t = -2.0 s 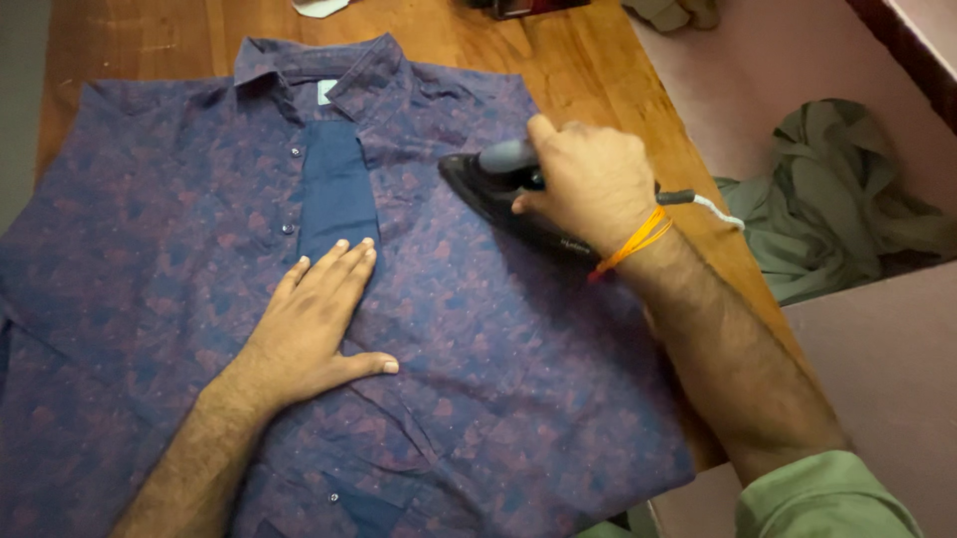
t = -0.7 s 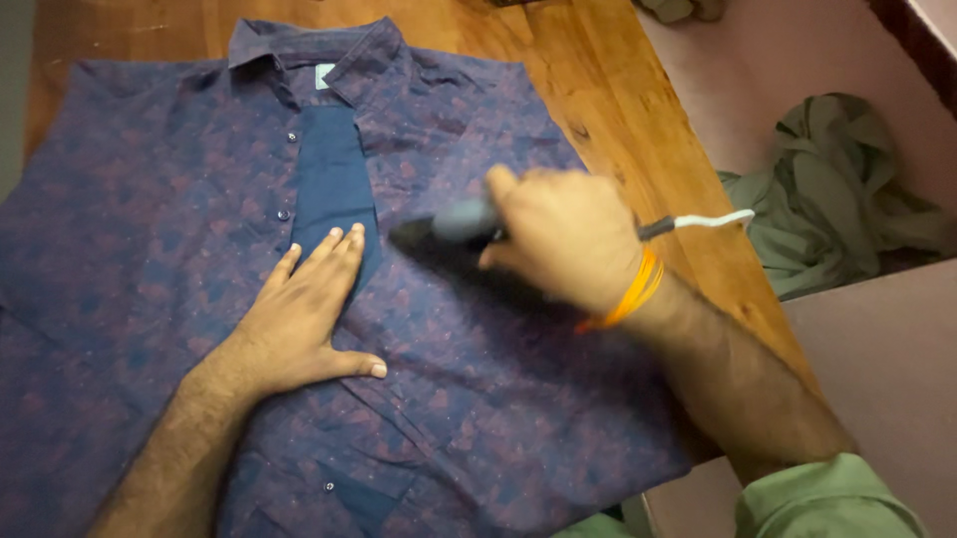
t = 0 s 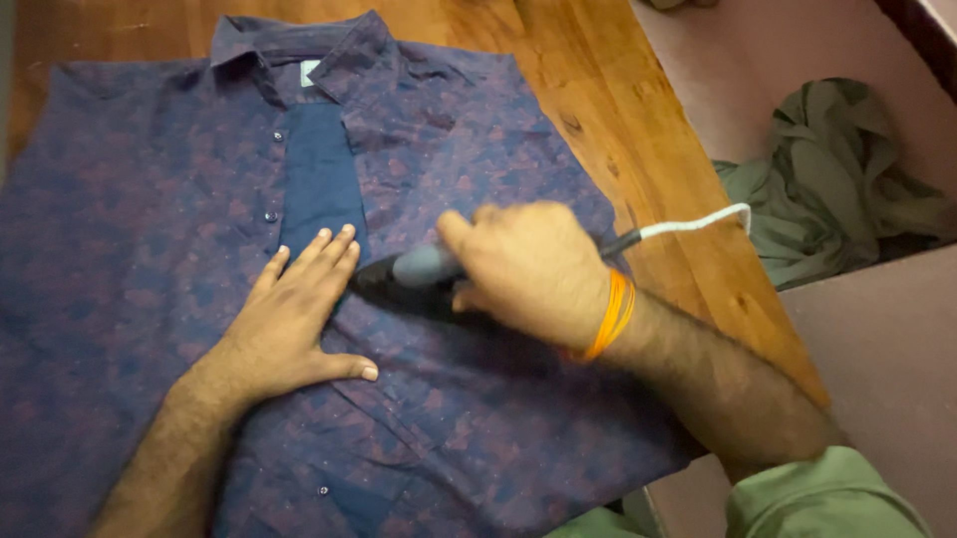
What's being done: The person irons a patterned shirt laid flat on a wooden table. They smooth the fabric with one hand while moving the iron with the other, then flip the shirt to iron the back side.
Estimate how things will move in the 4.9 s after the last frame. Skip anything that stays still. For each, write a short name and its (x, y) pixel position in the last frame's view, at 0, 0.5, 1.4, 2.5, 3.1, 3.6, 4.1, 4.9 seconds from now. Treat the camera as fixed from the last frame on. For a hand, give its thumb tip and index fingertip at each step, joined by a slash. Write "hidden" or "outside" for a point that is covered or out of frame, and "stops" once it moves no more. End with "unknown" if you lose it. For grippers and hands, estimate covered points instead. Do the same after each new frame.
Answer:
black and grey clothes iron: (471, 281) (519, 187) (495, 219) (497, 259) (525, 269) (506, 260) (500, 240) (500, 238)
left hand: (377, 376)/(354, 240) (376, 375)/(352, 233) (387, 351)/(341, 228) (402, 305)/(354, 201) (396, 328)/(364, 221) (402, 318)/(367, 215) (394, 309)/(363, 224) (373, 322)/(350, 236)
right hand: (458, 305)/(464, 244) (494, 187)/(534, 137) (459, 221)/(498, 177) (477, 250)/(510, 212) (537, 193)/(523, 159) (476, 263)/(476, 198) (433, 257)/(469, 210) (430, 253)/(474, 207)

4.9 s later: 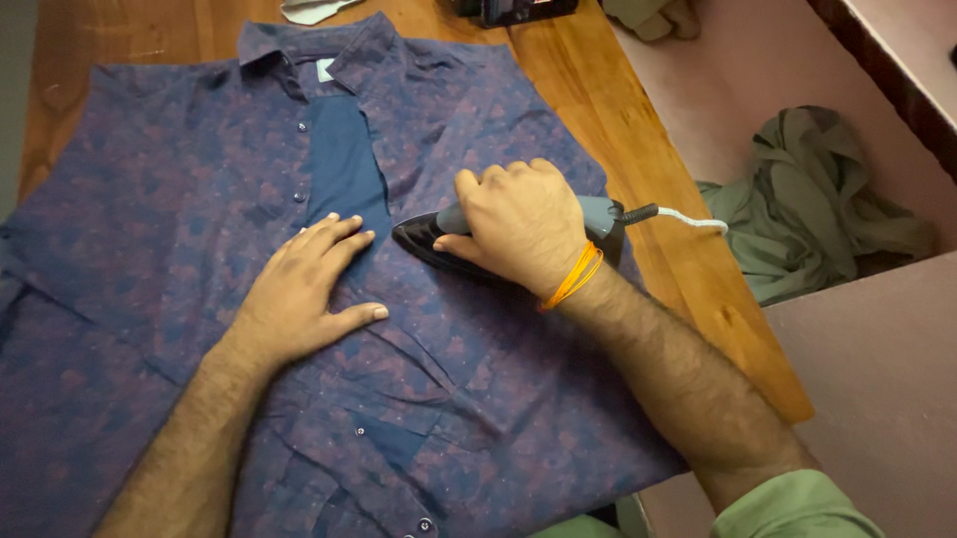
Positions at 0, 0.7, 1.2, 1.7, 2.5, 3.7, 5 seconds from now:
black and grey clothes iron: (508, 236) (509, 236) (498, 263) (534, 195) (469, 270) (489, 231) (487, 230)
left hand: (385, 313)/(366, 232) (388, 311)/(368, 233) (385, 315)/(365, 228) (387, 315)/(365, 231) (385, 316)/(353, 210) (389, 321)/(359, 221) (388, 323)/(357, 223)
right hand: (441, 247)/(484, 204) (439, 246)/(482, 201) (442, 291)/(467, 237) (477, 193)/(507, 148) (441, 268)/(448, 220) (457, 242)/(481, 193) (456, 241)/(481, 191)

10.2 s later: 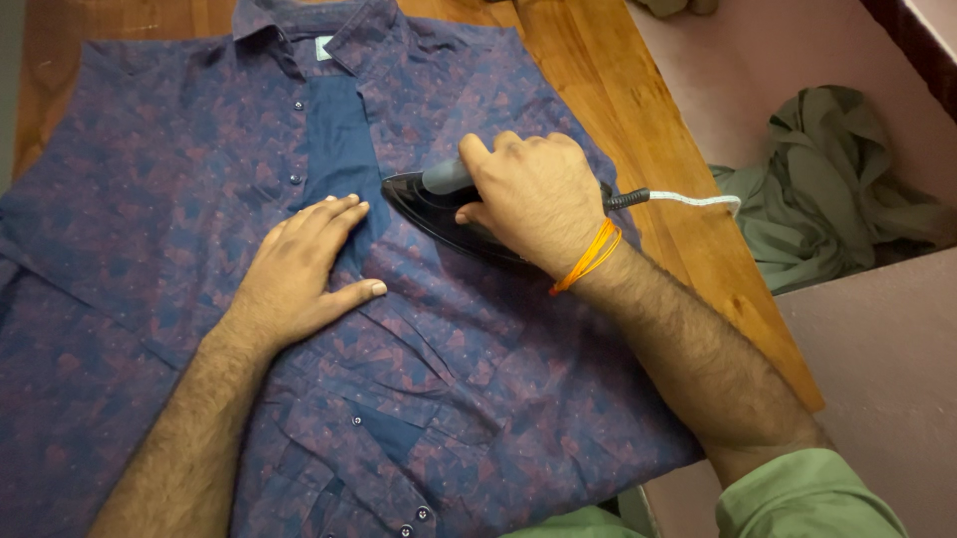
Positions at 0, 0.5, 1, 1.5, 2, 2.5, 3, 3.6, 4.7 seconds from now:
black and grey clothes iron: (492, 209) (492, 212) (489, 241) (513, 192) (475, 262) (533, 169) (484, 241) (529, 170) (529, 169)
left hand: (384, 290)/(359, 204) (384, 289)/(358, 202) (384, 292)/(352, 192) (384, 289)/(358, 195) (385, 290)/(346, 183) stops
right hand: (458, 218)/(487, 166) (463, 228)/(493, 169) (460, 239)/(487, 191) (485, 191)/(518, 143) (448, 260)/(475, 208) (506, 160)/(544, 116) (466, 238)/(489, 185) (511, 184)/(548, 118) (514, 159)/(551, 113)

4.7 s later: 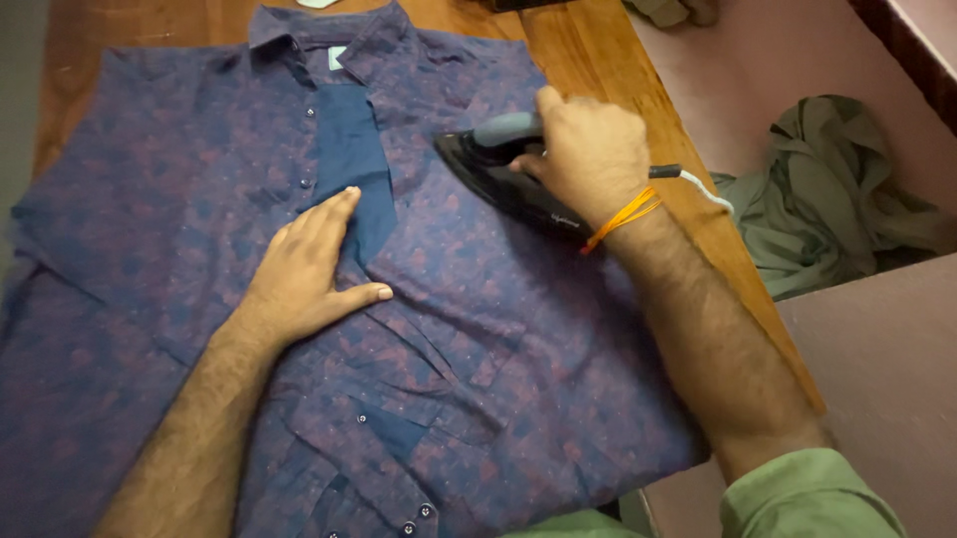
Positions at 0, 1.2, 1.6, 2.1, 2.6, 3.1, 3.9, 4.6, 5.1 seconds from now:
black and grey clothes iron: (529, 175) (519, 186) (522, 190) (485, 259) (550, 171) (483, 267) (532, 168) stops
purple and blue patterned shirt: (351, 272) (351, 272) (351, 272) (351, 272) (351, 272) (351, 272) (347, 276) (341, 284) (346, 290)
left hand: (387, 292)/(352, 189) (387, 294)/(351, 193) (387, 295)/(352, 194) (384, 293)/(348, 189) (381, 299)/(351, 196) (380, 304)/(349, 195) (444, 429)/(459, 359) (112, 434)/(132, 401) (227, 269)/(198, 209)
right hand: (514, 165)/(550, 121) (510, 178)/(531, 124) (516, 184)/(523, 133) (493, 278)/(487, 204) (539, 177)/(560, 115) (485, 274)/(491, 216) (518, 170)/(539, 112) stops

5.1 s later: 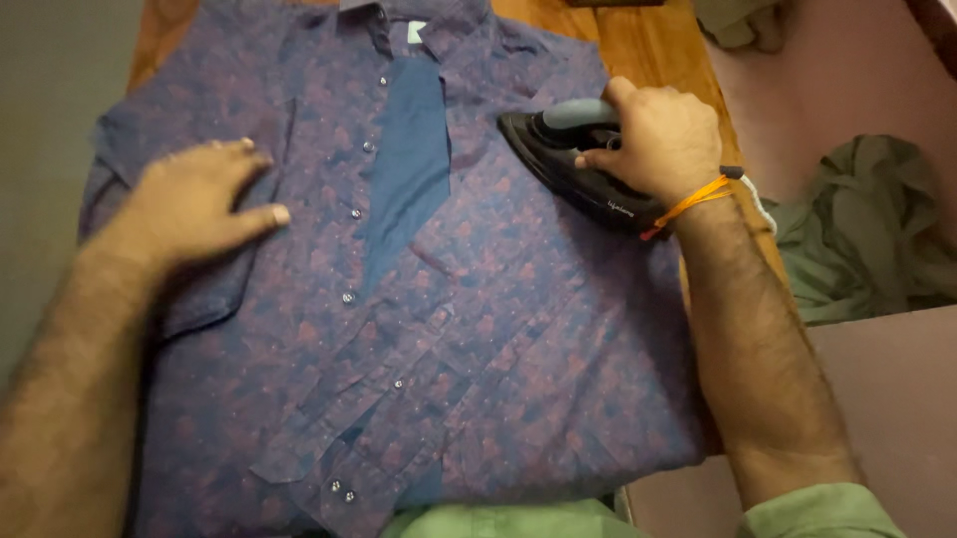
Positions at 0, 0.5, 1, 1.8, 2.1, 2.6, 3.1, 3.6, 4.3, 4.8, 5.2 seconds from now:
black and grey clothes iron: (595, 163) (594, 162) (409, 118) (436, 105) stops
purple and blue patterned shirt: (396, 247) (396, 247) (396, 247) (396, 247) (396, 247) (401, 252) (421, 245) (410, 252) stops
left hand: (289, 212)/(270, 150) (308, 243)/(278, 165) (311, 247)/(263, 162) (306, 241)/(264, 168) (311, 241)/(271, 166) (291, 170)/(269, 155) (300, 157)/(283, 137) (310, 166)/(293, 131) (331, 189)/(294, 120) stops
right hand: (581, 160)/(617, 108) (564, 149)/(611, 121) (387, 112)/(408, 59) (377, 398)/(341, 306) (407, 529)/(319, 456) (407, 497)/(395, 468) (947, 275)/(917, 224) (904, 405)/(904, 390) (550, 199)/(563, 135) (624, 194)/(642, 153) (727, 350)/(758, 286)

